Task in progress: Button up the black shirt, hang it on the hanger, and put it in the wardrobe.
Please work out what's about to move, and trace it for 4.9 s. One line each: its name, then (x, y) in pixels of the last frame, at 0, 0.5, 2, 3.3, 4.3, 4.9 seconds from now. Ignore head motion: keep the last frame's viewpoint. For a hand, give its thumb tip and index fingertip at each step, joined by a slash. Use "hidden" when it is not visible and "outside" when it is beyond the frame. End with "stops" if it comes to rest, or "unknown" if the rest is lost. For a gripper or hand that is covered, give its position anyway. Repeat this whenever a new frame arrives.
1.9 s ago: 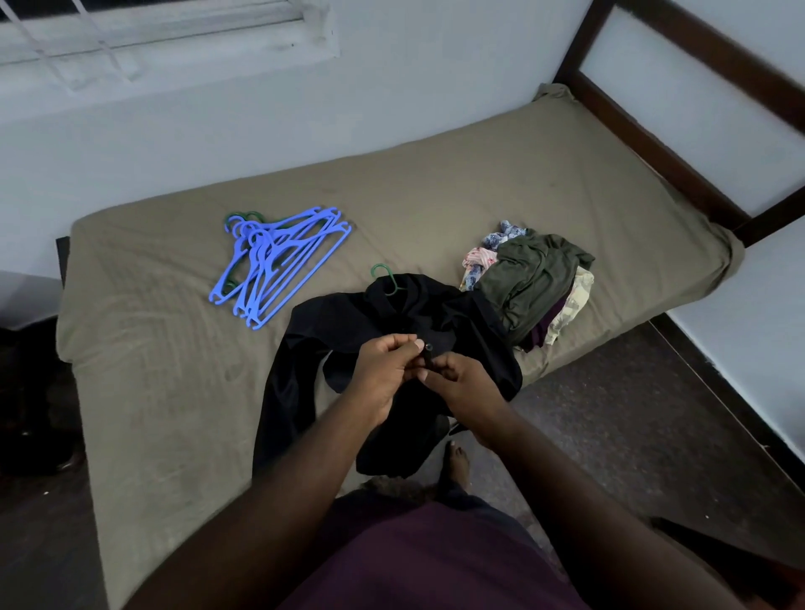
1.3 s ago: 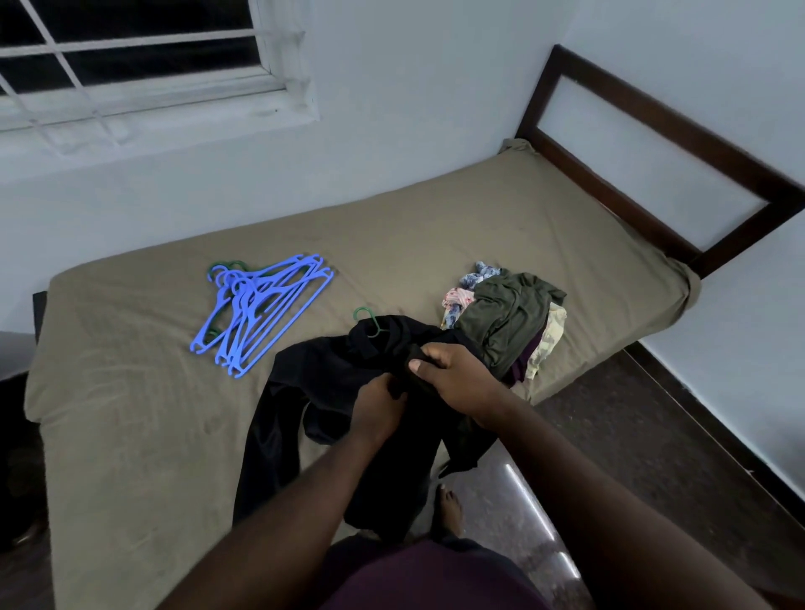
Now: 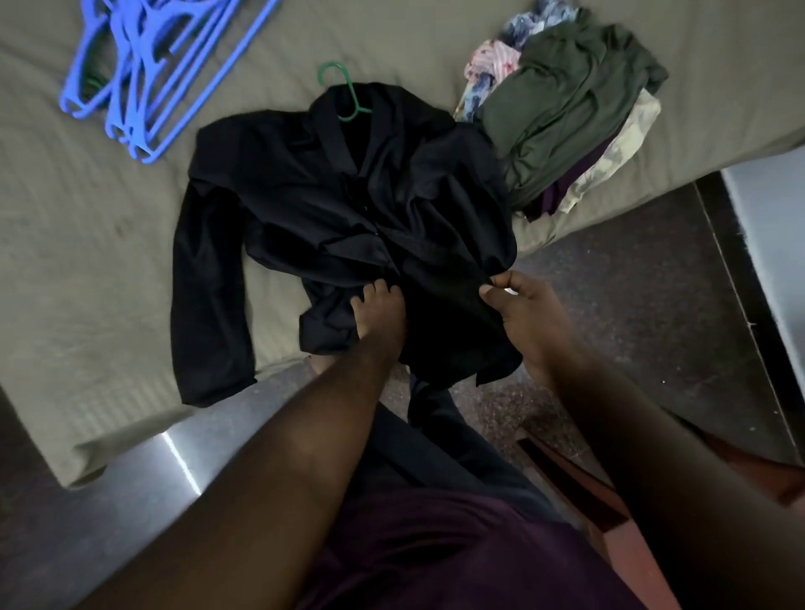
black long-sleeved shirt: (371, 233) (372, 229) (297, 241) (283, 261) (276, 272) (280, 271)
left hand: (399, 309)/(391, 293) (344, 242)/(356, 253) (277, 278)/(290, 268) (292, 290)/(299, 300) (302, 330)/(306, 337) (309, 333)/(311, 335)
right hand: (478, 287)/(475, 297) (454, 269)/(445, 237) (324, 267)/(328, 265) (310, 309)/(298, 292) (306, 342)/(328, 323) (333, 337)/(322, 328)

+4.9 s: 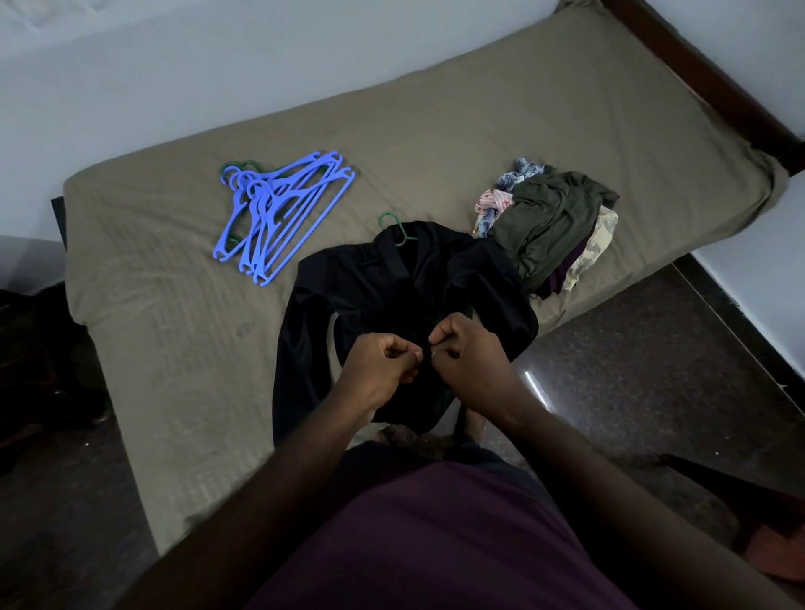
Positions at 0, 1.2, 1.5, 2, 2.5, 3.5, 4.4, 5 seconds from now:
left hand: (421, 353)/(422, 354) (445, 384)/(447, 383) (425, 344)/(429, 355) (427, 337)/(433, 341) (431, 351)/(433, 355) (402, 319)/(401, 316) (425, 324)/(427, 321) (436, 322)/(433, 329)
right hand: (438, 351)/(433, 343) (435, 359)/(430, 360) (441, 348)/(435, 335) (444, 341)/(441, 346) (443, 341)/(441, 355) (461, 319)/(453, 326) (435, 324)/(435, 333) (430, 331)/(438, 342)

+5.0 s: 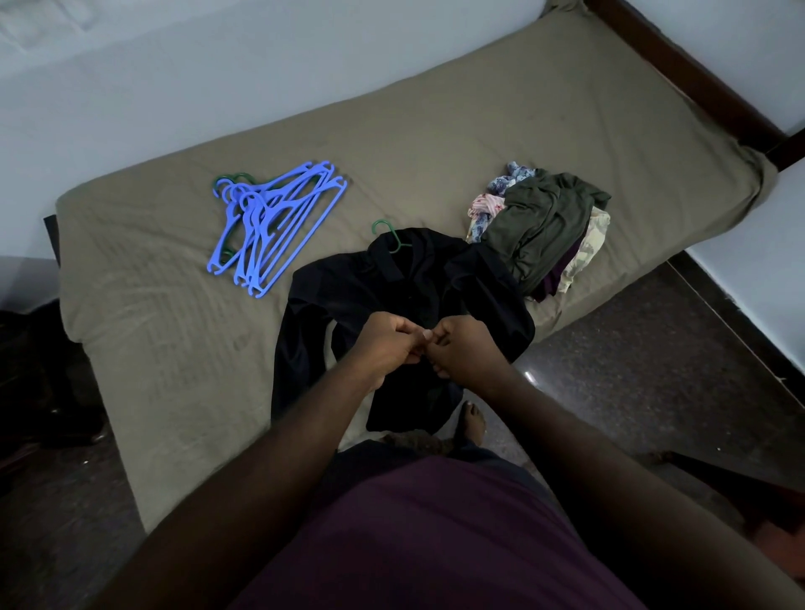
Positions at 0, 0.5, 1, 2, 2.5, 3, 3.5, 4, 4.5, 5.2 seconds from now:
black long-sleeved shirt: (405, 314) (403, 307) (402, 302) (402, 294) (405, 304) (414, 322) (407, 313) (405, 317) stops
left hand: (431, 331)/(428, 338) (419, 331)/(416, 322) (424, 321)/(429, 312) (430, 287)/(429, 284) (434, 326)/(419, 321) (395, 312)/(397, 310) (427, 331)/(439, 330) (426, 338)/(427, 339) (431, 341)/(431, 342) (431, 353)/(430, 355)
right hand: (424, 340)/(433, 351) (431, 336)/(437, 337) (435, 317)/(433, 324) (421, 312)/(435, 302) (446, 305)/(451, 316) (510, 295)/(514, 297) (447, 332)/(448, 336) (440, 344)/(445, 348) (441, 343)/(437, 345) (433, 357)/(442, 361)

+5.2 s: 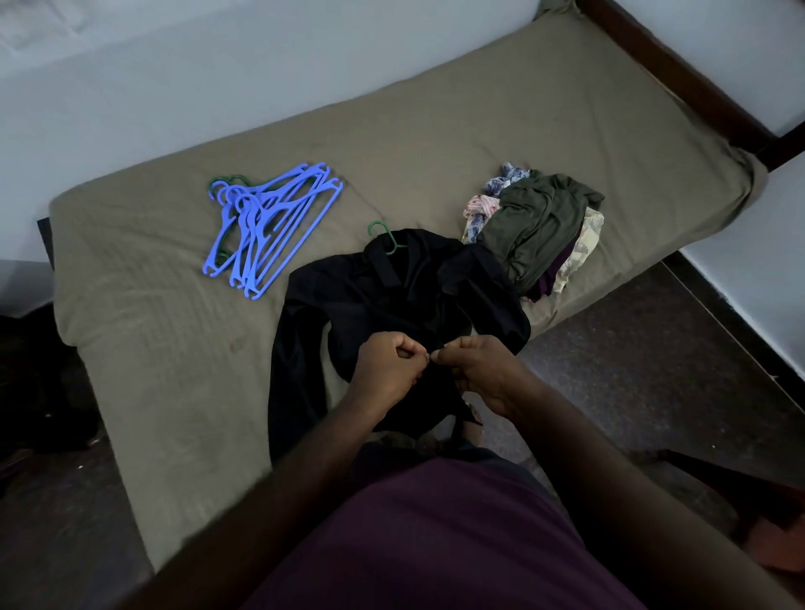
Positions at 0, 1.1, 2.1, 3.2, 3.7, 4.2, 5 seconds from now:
black long-sleeved shirt: (399, 321) (395, 321) (390, 320) (390, 314) (401, 250) outside outside
green plastic hanger: (392, 241) (392, 241) (392, 241) (388, 230) (396, 98) outside hidden
left hand: (427, 353)/(426, 355) (425, 344)/(425, 354) (372, 363)/(375, 357) (377, 316)/(383, 313) (346, 226)/(352, 223) outside unknown
right hand: (430, 357)/(438, 360) (429, 355)/(433, 362) (424, 345)/(417, 349) (397, 251)/(395, 253) (400, 137)/(395, 137) outside unknown

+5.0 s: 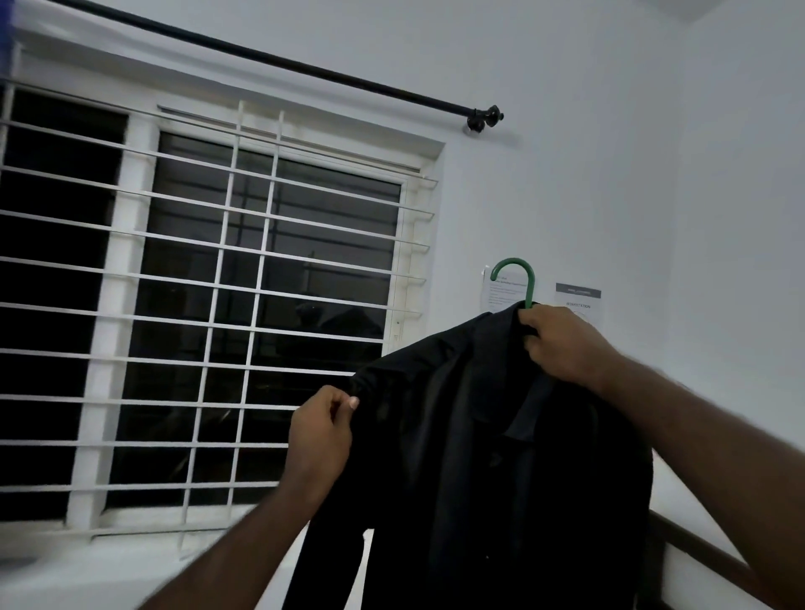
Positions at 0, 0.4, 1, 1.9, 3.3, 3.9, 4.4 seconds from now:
black long-sleeved shirt: (491, 478) (480, 469) (499, 481) (479, 514) (530, 517) (499, 482) (489, 484)
green plastic hanger: (527, 303) (561, 313) (523, 317) (521, 407) (526, 386) (476, 322) (470, 304)
left hand: (350, 398)/(350, 410) (342, 363)/(334, 383) (456, 352)/(449, 365) (441, 380)/(445, 397) (531, 396)/(523, 374) (485, 325)/(453, 329) (482, 304)/(443, 310)
right hand: (531, 338)/(520, 340) (562, 345)/(550, 350) (520, 349)/(519, 354) (522, 335)/(539, 354) (535, 305)/(538, 318) (632, 384)/(635, 394) (639, 371)/(639, 373)

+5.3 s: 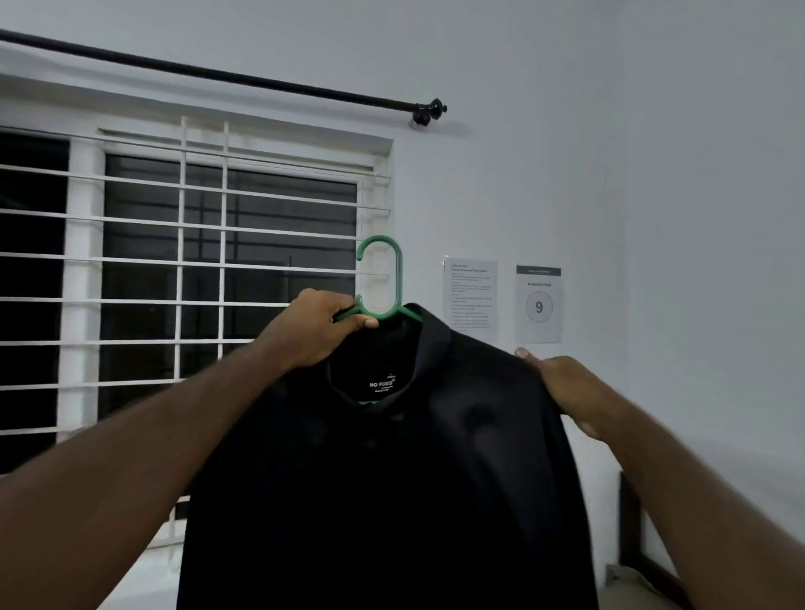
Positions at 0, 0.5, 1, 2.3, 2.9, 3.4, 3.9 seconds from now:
black long-sleeved shirt: (384, 478) (353, 483) (368, 499) (374, 470) (385, 477) (376, 475) (391, 443)
green plastic hanger: (382, 314) (370, 328) (383, 338) (402, 321) (387, 314) (400, 328) (398, 313)
left hand: (373, 318)/(351, 328) (362, 332)/(328, 346) (373, 343)/(341, 355) (299, 340)/(292, 336) (286, 331)/(281, 329) (296, 342)/(295, 336) (288, 349)/(289, 359)
right hand: (515, 346)/(510, 384) (474, 361)/(468, 364) (442, 384)/(435, 366) (471, 348)/(462, 355) (476, 386)/(482, 370) (495, 361)/(480, 368) (467, 337)/(462, 341)

